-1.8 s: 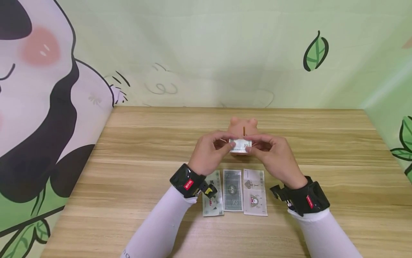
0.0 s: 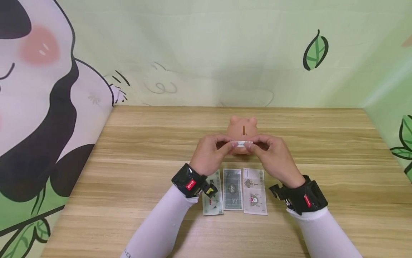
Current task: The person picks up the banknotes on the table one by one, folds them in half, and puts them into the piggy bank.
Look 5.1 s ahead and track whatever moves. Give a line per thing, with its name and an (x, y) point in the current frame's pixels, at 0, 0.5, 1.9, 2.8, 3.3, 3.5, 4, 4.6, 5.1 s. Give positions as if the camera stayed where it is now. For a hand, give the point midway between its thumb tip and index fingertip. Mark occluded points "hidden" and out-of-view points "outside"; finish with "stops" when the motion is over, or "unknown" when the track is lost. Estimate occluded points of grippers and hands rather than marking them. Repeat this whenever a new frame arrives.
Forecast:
white-green toy banknote: (241, 144) (241, 147) (240, 148) (243, 143) (244, 143) (245, 143) (244, 142) (249, 139) (250, 141)
left hand: (232, 143) (236, 150) (234, 152) (230, 147) (230, 147) (231, 147) (231, 145) (235, 144) (237, 145)
right hand: (240, 143) (240, 147) (237, 148) (246, 144) (248, 144) (249, 143) (249, 142) (245, 137) (245, 136)

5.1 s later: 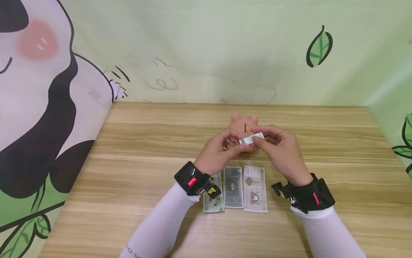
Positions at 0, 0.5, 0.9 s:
white-green toy banknote: (251, 139) (262, 126) (261, 123)
right hand: (247, 134) (260, 125) (260, 124)

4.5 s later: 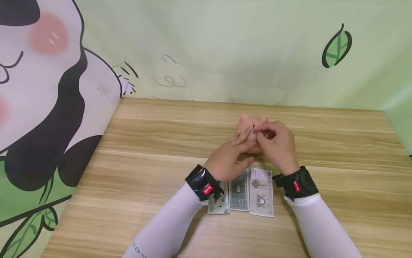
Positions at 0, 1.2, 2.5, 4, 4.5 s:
white-green toy banknote: (218, 204) (218, 204) (218, 204) (221, 186) (238, 168)
left hand: (250, 147) (249, 146) (203, 162) (204, 165) (220, 149)
right hand: (252, 132) (251, 135) (225, 169) (228, 166) (240, 159)

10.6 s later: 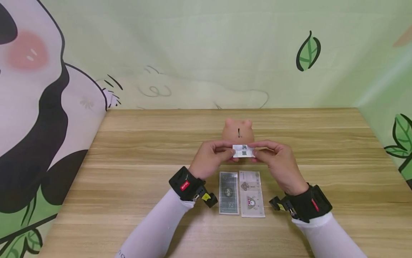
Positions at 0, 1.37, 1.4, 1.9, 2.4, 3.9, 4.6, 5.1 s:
white-green toy banknote: (243, 150) (243, 148) (243, 147) (243, 150) (244, 151) (243, 159) (244, 155) (243, 153)
left hand: (232, 148) (231, 144) (230, 143) (229, 145) (232, 149) (236, 161) (234, 158) (232, 156)
right hand: (246, 147) (246, 144) (246, 144) (245, 146) (243, 148) (238, 154) (243, 155) (244, 153)

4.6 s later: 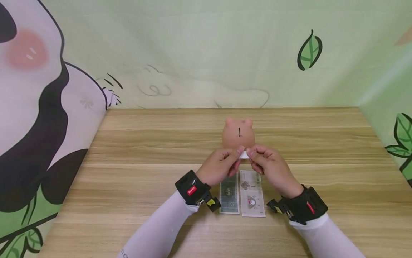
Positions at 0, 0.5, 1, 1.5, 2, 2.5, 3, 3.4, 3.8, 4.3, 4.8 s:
white-green toy banknote: (244, 155) (243, 152) (246, 152) (254, 146) (257, 148) (251, 140) (245, 133) (242, 131) (241, 128) stops
left hand: (234, 157) (232, 155) (232, 155) (235, 147) (236, 149) (236, 150) stops
right hand: (243, 154) (245, 153) (248, 151) (254, 144) (257, 141) (250, 140) (244, 129) (241, 121) (238, 118) (237, 118) (232, 123)

